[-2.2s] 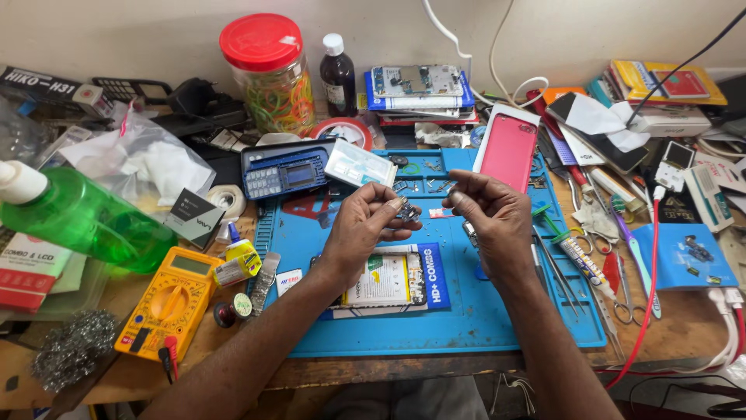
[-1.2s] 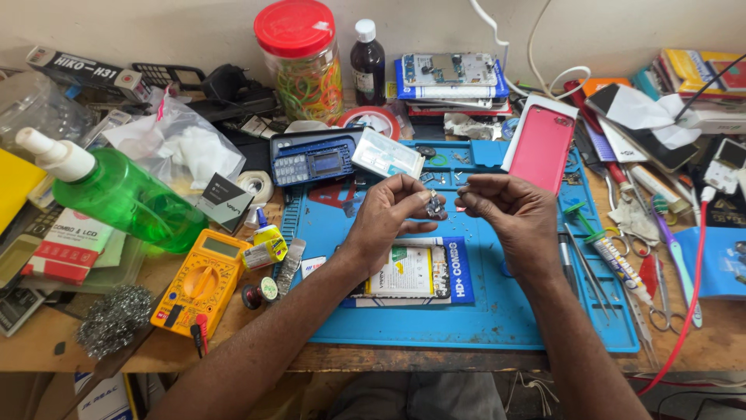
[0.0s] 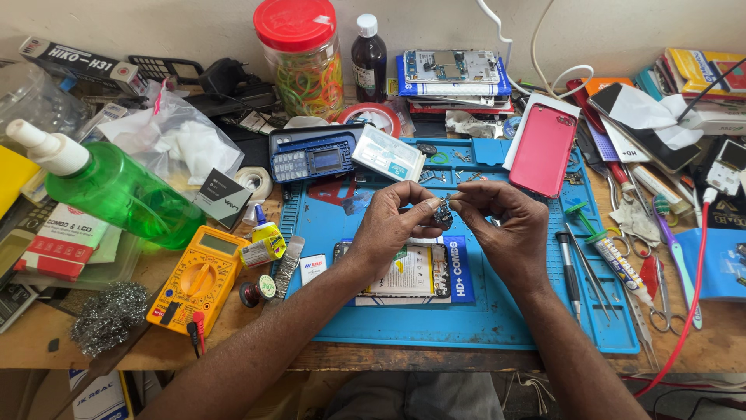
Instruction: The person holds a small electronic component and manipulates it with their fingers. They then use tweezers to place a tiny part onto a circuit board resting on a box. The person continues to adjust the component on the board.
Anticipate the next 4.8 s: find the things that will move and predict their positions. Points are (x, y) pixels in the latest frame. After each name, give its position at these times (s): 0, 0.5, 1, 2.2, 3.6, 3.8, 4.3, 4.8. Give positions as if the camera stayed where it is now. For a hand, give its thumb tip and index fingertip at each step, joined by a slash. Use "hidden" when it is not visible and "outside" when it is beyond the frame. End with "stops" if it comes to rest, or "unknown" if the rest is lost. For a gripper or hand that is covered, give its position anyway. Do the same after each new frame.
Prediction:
small dark circuit board: (442, 212) (462, 204) (461, 207) (404, 166) (387, 177) (389, 176) (380, 126) (408, 141)
left hand: (436, 202)/(437, 207) (458, 191)/(458, 196) (456, 192)/(456, 198) (394, 154)/(399, 160) (383, 167)/(386, 171) (385, 167)/(389, 170) (371, 116)/(376, 116) (402, 131)/(408, 129)
right hand: (456, 208)/(462, 188) (480, 193)/(485, 179) (479, 199)/(486, 180) (420, 160)/(423, 144) (394, 172)/(400, 143) (398, 173)/(400, 142) (422, 161)/(422, 156) (437, 150)/(436, 149)

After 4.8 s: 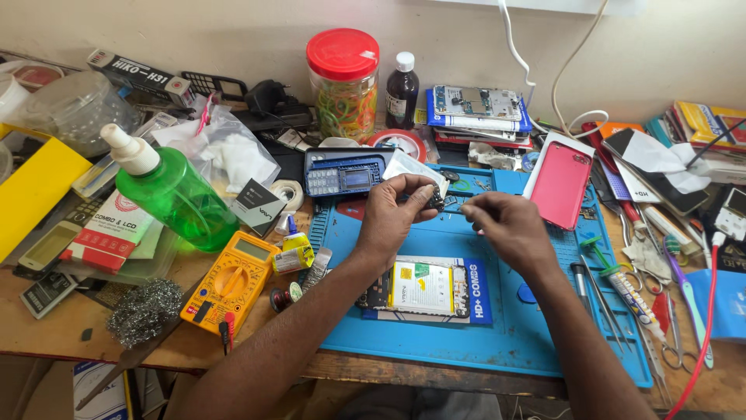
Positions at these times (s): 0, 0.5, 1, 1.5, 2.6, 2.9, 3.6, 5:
small dark circuit board: (436, 198) (474, 236) (491, 257) (525, 253) (572, 256) (582, 255) (596, 287) (626, 308)
left hand: (431, 188)/(437, 185) (472, 219)/(477, 216) (488, 244)/(488, 235) (519, 246)/(521, 238) (570, 259)/(572, 245) (577, 260)/(580, 243) (589, 289)/(593, 270) (626, 307)/(609, 279)
right hand: (466, 209)/(464, 207) (510, 212)/(500, 221) (697, 207)/(671, 219) (553, 235)/(555, 236) (587, 254)/(581, 239) (601, 255)/(591, 238) (724, 338)/(713, 327) (636, 304)/(630, 282)

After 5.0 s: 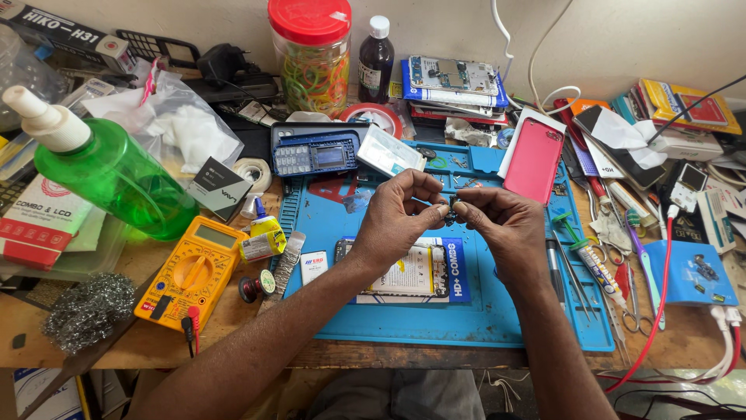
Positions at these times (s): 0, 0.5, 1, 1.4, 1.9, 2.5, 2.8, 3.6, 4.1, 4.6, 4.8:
small dark circuit board: (451, 211) (467, 209) (477, 211) (483, 211) (487, 209) (488, 204) (493, 205) (501, 209) (494, 209) (475, 194) (471, 188)
left hand: (446, 208)/(440, 190) (461, 207)/(456, 191) (472, 207)/(465, 191) (473, 207)/(471, 191) (477, 206)/(472, 191) (488, 210)/(481, 192) (488, 207)/(484, 190) (494, 210)/(498, 192) (489, 213)/(496, 197) (472, 193)/(476, 178) (466, 190)/(469, 175)
right hand: (457, 207)/(458, 193) (474, 212)/(477, 195) (487, 211)/(486, 193) (493, 211)/(493, 192) (500, 208)/(500, 188) (494, 202)/(497, 192) (501, 199)/(497, 197) (507, 204)/(505, 203) (503, 202)/(500, 202) (486, 276)/(474, 257) (486, 263)/(472, 241)

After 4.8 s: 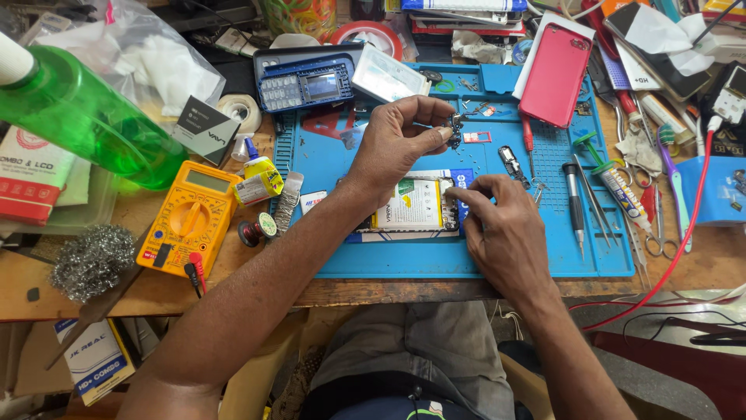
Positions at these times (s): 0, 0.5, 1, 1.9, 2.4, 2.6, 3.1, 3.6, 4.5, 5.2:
small dark circuit board: (455, 131) (467, 132) (474, 138) (474, 143) (472, 148) (474, 150) (465, 149) (478, 147) (493, 165) (495, 154)
left hand: (448, 134)/(453, 115) (463, 141)/(468, 125) (464, 141)/(471, 125) (465, 144)/(467, 129) (467, 148)/(470, 137) (464, 148)/(466, 135) (461, 145)/(463, 132) (467, 126)/(477, 119) (487, 162)/(475, 173) (485, 154)/(478, 161)
right hand: (472, 215)/(456, 192) (469, 140)/(477, 120) (488, 130)/(479, 122) (485, 146)/(494, 118) (481, 154)/(480, 135) (484, 150)/(474, 134) (477, 144)/(470, 142) (489, 145)/(485, 150) (504, 155)/(498, 160) (491, 174)/(504, 155)

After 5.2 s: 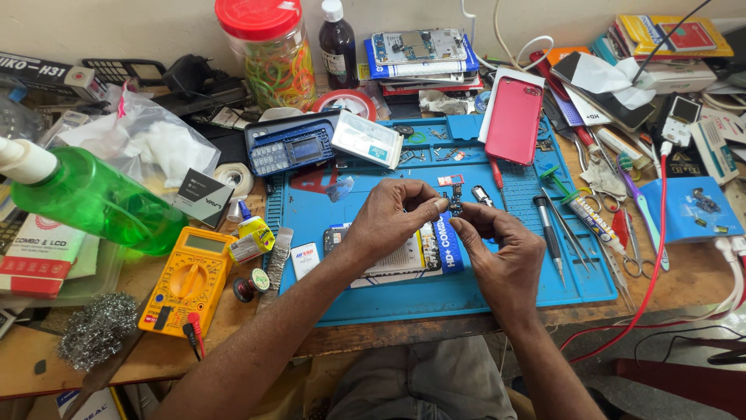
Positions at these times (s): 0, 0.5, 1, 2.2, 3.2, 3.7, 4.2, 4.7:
small dark circuit board: (455, 203) (457, 204) (453, 235) (423, 246) (409, 249) (406, 253) (425, 228) (409, 230)
opened smartphone with yellow-edged battery: (388, 253) (388, 253) (388, 253) (388, 253) (377, 255) (375, 258) (391, 241) (390, 268)
left hand: (445, 204)/(442, 210) (447, 206)/(445, 213) (409, 221)/(405, 199) (395, 267)/(409, 225) (377, 291)/(403, 217) (374, 282)/(401, 221) (394, 277)/(409, 194) (396, 217)/(400, 220)
right hand: (453, 222)/(463, 203) (454, 225)/(468, 201) (459, 247)/(462, 235) (430, 262)/(429, 245) (416, 268)/(417, 253) (411, 272)/(413, 250) (433, 237)/(425, 223) (417, 226)/(412, 213)

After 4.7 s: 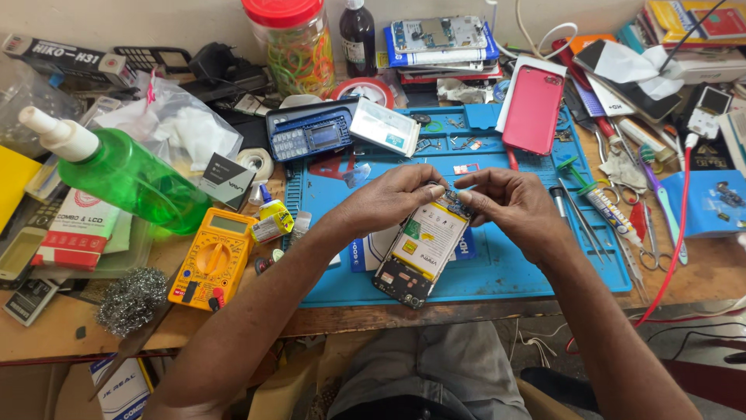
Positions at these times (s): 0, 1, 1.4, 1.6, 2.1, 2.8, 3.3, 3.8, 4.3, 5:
small dark circuit board: (453, 202) (449, 204) (449, 210) (449, 212) (449, 217) (454, 214) (447, 216) (445, 217) (449, 221) (451, 223)
opened smartphone with yellow-edged battery: (423, 245) (422, 252) (422, 258) (422, 258) (422, 262) (425, 263) (422, 265) stops
left hand: (443, 189)/(444, 194) (441, 194)/(440, 202) (450, 204)/(438, 206) (450, 205)/(436, 208) (450, 212)/(436, 211) (453, 211)/(440, 211) (447, 208)/(436, 214) (446, 211)/(435, 216) (443, 209)/(435, 216) (445, 229)/(434, 216)
right hand: (462, 198)/(456, 187) (458, 206)/(451, 199) (457, 211)/(449, 203) (456, 216)/(449, 204) (456, 220)/(448, 209) (455, 223)/(451, 211) (453, 226)/(448, 214) (447, 227)/(444, 216) (462, 232)/(450, 214) (458, 233)/(451, 217)

